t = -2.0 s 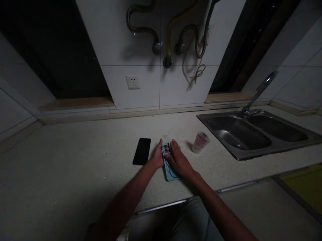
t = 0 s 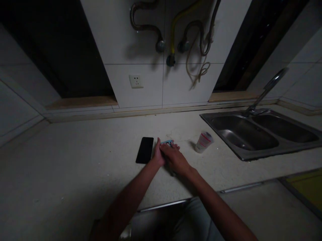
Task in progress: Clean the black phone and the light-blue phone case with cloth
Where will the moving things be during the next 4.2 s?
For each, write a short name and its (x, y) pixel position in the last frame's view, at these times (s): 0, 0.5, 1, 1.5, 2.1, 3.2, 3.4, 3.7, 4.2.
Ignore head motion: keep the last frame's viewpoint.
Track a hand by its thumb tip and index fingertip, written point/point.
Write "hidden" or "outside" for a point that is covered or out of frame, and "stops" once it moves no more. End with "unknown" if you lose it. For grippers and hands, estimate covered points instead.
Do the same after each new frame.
black-screened phone with white back: (145, 150) (145, 150) (145, 150) (145, 150) (145, 150) (163, 157) (162, 161) (162, 153) (163, 157)
light-blue cartoon phone case: (169, 147) (173, 154) (170, 157) (175, 157) (178, 155) stops
small white cleaning cloth: hidden hidden (188, 163) hidden hidden (174, 138) (159, 141) (160, 155) (168, 141)
left hand: (161, 138)/(173, 141) (157, 139)/(171, 140) (156, 136)/(170, 140) (169, 141)/(169, 138) (152, 145)/(142, 141) (153, 138)/(168, 141) (152, 138)/(168, 140) (150, 138)/(166, 139) (153, 138)/(169, 141)
right hand: (167, 156)/(157, 147) (182, 179)/(169, 173) (192, 163)/(185, 158) (178, 157)/(176, 159) (184, 155)/(184, 154) (171, 142)/(174, 133) (156, 154)/(156, 142) (158, 178)/(156, 160) (161, 158)/(164, 144)

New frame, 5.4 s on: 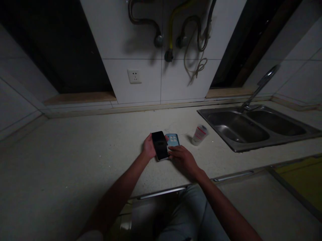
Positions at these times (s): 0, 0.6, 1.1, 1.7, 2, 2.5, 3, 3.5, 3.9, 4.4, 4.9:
small white cleaning cloth: (169, 149) (166, 134) (154, 142) (166, 146) (164, 135) (158, 141) (163, 151) (168, 162) (173, 142) (156, 136) (159, 163)
left hand: (152, 133)/(163, 133) (159, 134)/(168, 137) (150, 132)/(164, 135) (152, 134)/(165, 134) (155, 134)/(163, 136) (153, 134)/(164, 135) (150, 131)/(161, 135) (153, 132)/(162, 131) (149, 132)/(164, 132) stops
right hand: (170, 156)/(167, 153) (165, 132)/(162, 132) (156, 152)/(150, 151) (169, 154)/(165, 149) (166, 139)/(163, 136) (159, 148)/(156, 146) (165, 165)/(162, 155) (169, 155)/(167, 153) (177, 141)/(177, 142) (158, 141)/(155, 139) (164, 168)/(161, 166)

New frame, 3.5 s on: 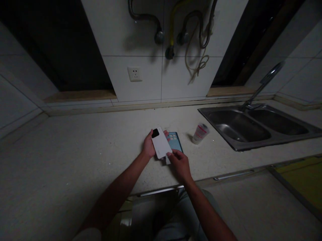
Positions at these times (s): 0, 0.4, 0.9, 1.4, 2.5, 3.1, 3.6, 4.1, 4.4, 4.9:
small white cleaning cloth: (168, 160) (173, 140) (157, 134) (159, 161) (158, 161) (174, 159) (166, 141) (172, 150) (175, 155) hidden
left hand: (153, 130)/(162, 130) (150, 130)/(165, 130) (152, 130)/(166, 131) (153, 130)/(166, 131) (155, 130)/(170, 134) (155, 130)/(167, 132) (157, 130)/(171, 133) (154, 130)/(166, 130) (156, 131)/(167, 131) (157, 130)/(163, 127)
right hand: (169, 153)/(167, 151) (177, 139)/(177, 140) (158, 139)/(155, 137) (164, 166)/(161, 164) (158, 158)/(151, 156) (175, 150)/(171, 147) (169, 145)/(165, 141) (168, 168)/(161, 165) (169, 155)/(170, 153) (162, 154)/(163, 147)

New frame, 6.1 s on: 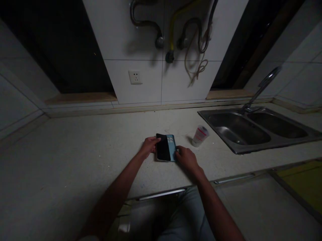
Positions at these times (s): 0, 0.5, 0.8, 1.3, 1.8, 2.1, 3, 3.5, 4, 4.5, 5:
black-screened phone with white back: (163, 147) (167, 149) (165, 149) (166, 148) (168, 149) (168, 150) (170, 158) (171, 157) (170, 155) (169, 155) (168, 153)
light-blue cartoon phone case: (172, 147) (167, 151) (165, 150) (166, 149) (169, 150) (168, 152) (171, 159) (171, 159) (170, 156) (170, 157) (168, 153)
small white cleaning cloth: hidden hidden hidden (178, 150) (179, 155) (180, 158) hidden hidden (169, 135) (179, 148) (180, 149)
left hand: (162, 139)/(161, 141) (162, 142)/(161, 143) (163, 144)/(160, 143) (167, 145)/(164, 147) (167, 145)/(164, 147) (166, 145)/(164, 148) (167, 148)/(165, 151) (168, 148)/(166, 151) (169, 151)/(165, 150) (168, 166)/(160, 165) (170, 163)/(163, 165)
right hand: (177, 152)/(176, 149) (174, 151)/(172, 151) (170, 153)/(171, 152) (172, 151)/(170, 147) (173, 159)/(171, 154) (173, 162)/(170, 157) (176, 146)/(174, 145) (164, 141)/(170, 144) (168, 137)/(172, 141) (173, 138)/(173, 142) (171, 154)/(172, 156)

